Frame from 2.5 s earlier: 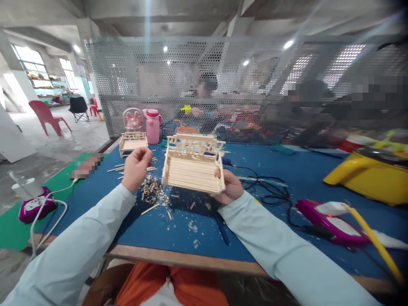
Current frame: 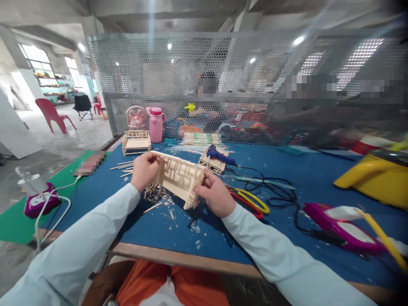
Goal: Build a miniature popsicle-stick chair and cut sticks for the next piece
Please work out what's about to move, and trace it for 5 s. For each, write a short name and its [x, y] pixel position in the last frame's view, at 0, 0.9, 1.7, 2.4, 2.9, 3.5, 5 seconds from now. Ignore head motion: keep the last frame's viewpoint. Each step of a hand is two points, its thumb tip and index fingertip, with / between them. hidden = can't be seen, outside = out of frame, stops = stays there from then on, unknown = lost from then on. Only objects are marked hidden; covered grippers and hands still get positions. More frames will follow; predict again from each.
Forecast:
miniature wooden stick chair: [181, 178] [192, 172] [200, 156] [196, 160] [197, 159] [193, 164] [195, 164]
left hand: [162, 159]/[162, 162] [166, 158]/[163, 162] [149, 152]/[149, 164] [169, 168]/[165, 172] [160, 172]/[157, 168] [170, 171]/[167, 178] [171, 165]/[171, 166]
right hand: [189, 188]/[190, 173] [211, 174]/[193, 167] [215, 166]/[210, 158] [209, 170]/[209, 161] [213, 167]/[206, 161] [206, 173]/[203, 161] [213, 171]/[203, 162]

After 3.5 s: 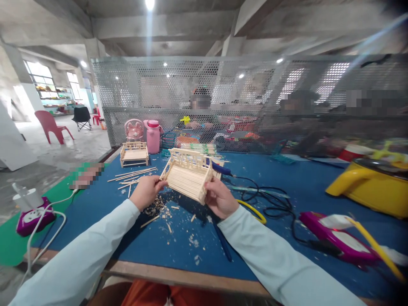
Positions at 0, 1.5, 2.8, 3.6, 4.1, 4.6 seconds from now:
miniature wooden stick chair: [188, 175] [190, 176] [200, 184] [205, 179] [205, 180] [200, 183]
left hand: [166, 182]/[164, 189] [168, 177]/[167, 178] [167, 174]/[165, 191] [172, 182]/[171, 201] [150, 172]/[150, 179] [167, 173]/[170, 176]
right hand: [201, 184]/[198, 172] [207, 182]/[198, 173] [202, 188]/[193, 180] [208, 183]/[199, 172] [210, 185]/[200, 174] [204, 188]/[196, 179]

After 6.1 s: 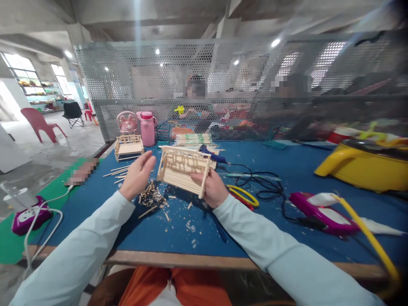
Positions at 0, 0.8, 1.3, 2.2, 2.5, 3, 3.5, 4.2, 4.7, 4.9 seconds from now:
miniature wooden stick chair: [184, 170] [186, 169] [178, 179] [181, 180] [180, 179] [178, 179] [175, 178] [174, 180] [181, 178] [182, 178]
left hand: [153, 157]/[155, 154] [141, 150]/[142, 155] [160, 164]/[161, 165] [162, 174]/[157, 173] [166, 173]/[164, 167] [163, 172]/[162, 167] [161, 170]/[154, 162] [157, 163]/[152, 165] [161, 164]/[161, 166] [161, 162]/[164, 172]
right hand: [190, 175]/[190, 164] [191, 176]/[190, 167] [180, 185]/[186, 171] [186, 181]/[189, 170] [185, 180]/[190, 169] [182, 183]/[189, 170] [178, 190]/[186, 171] [182, 190]/[188, 179] [186, 182]/[189, 169] [189, 182]/[182, 173]

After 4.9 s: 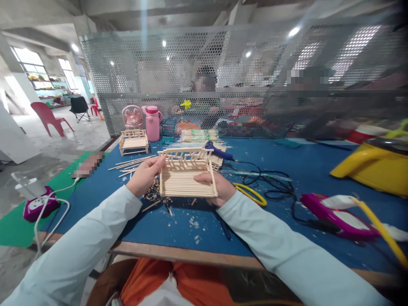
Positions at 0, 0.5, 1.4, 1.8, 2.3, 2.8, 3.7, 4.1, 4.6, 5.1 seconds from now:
miniature wooden stick chair: [187, 174] [187, 171] [192, 170] [188, 168] [192, 167] [193, 155] [172, 160] [167, 160] [173, 166] [166, 158]
left hand: [166, 157]/[168, 167] [165, 158]/[170, 160] [164, 160]/[164, 163] [155, 151]/[160, 157] [133, 140]/[138, 155] [163, 157]/[177, 162] [173, 168]/[172, 157] [160, 158]/[168, 153] [167, 164]/[177, 161] [162, 158]/[167, 155]
right hand: [194, 178]/[186, 168] [196, 172]/[184, 165] [202, 167]/[192, 163] [198, 167]/[186, 163] [200, 167]/[189, 162] [204, 161]/[194, 158] [197, 166]/[190, 165] [221, 150]/[222, 158] [193, 167]/[194, 174] [198, 167]/[203, 162]

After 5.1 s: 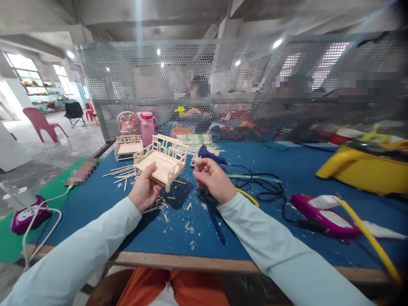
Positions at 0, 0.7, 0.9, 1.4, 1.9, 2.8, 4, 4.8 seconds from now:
miniature wooden stick chair: [161, 163] [180, 163] [184, 168] [170, 175] [179, 161] [171, 173] [202, 149] [169, 161]
left hand: [156, 164]/[162, 160] [184, 184]/[189, 189] [155, 159]/[150, 179] [141, 155]/[141, 161] [148, 156]/[147, 152] [167, 174]/[167, 171] [150, 163]/[145, 179] [164, 166]/[174, 168]
right hand: [192, 171]/[196, 166] [198, 165]/[191, 166] [201, 167]/[194, 167] [194, 171]/[196, 169] [195, 168]/[196, 171] [185, 179]/[191, 180] [214, 162]/[224, 160] [181, 184]/[176, 171]

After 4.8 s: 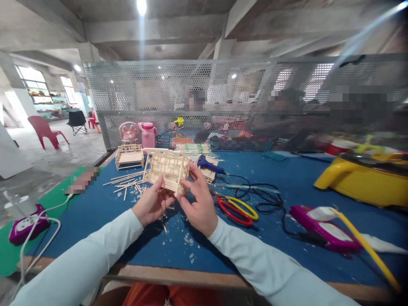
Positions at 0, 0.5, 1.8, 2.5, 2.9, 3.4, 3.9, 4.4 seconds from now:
miniature wooden stick chair: [168, 171] [166, 173] [153, 169] [150, 169] [169, 176] [188, 178] [180, 191] [180, 192]
left hand: [163, 176]/[173, 178] [161, 173]/[171, 173] [161, 173]/[164, 172] [158, 174]/[160, 172] [170, 181]/[175, 183] [165, 178]/[166, 188] [166, 181]/[168, 172] [163, 180]/[165, 175]
right hand: [180, 195]/[175, 182] [179, 184]/[176, 191] [172, 198]/[177, 209] [199, 172]/[200, 174] [190, 177]/[184, 173] [198, 171]/[197, 170] [187, 181]/[184, 175] [186, 182]/[181, 178]

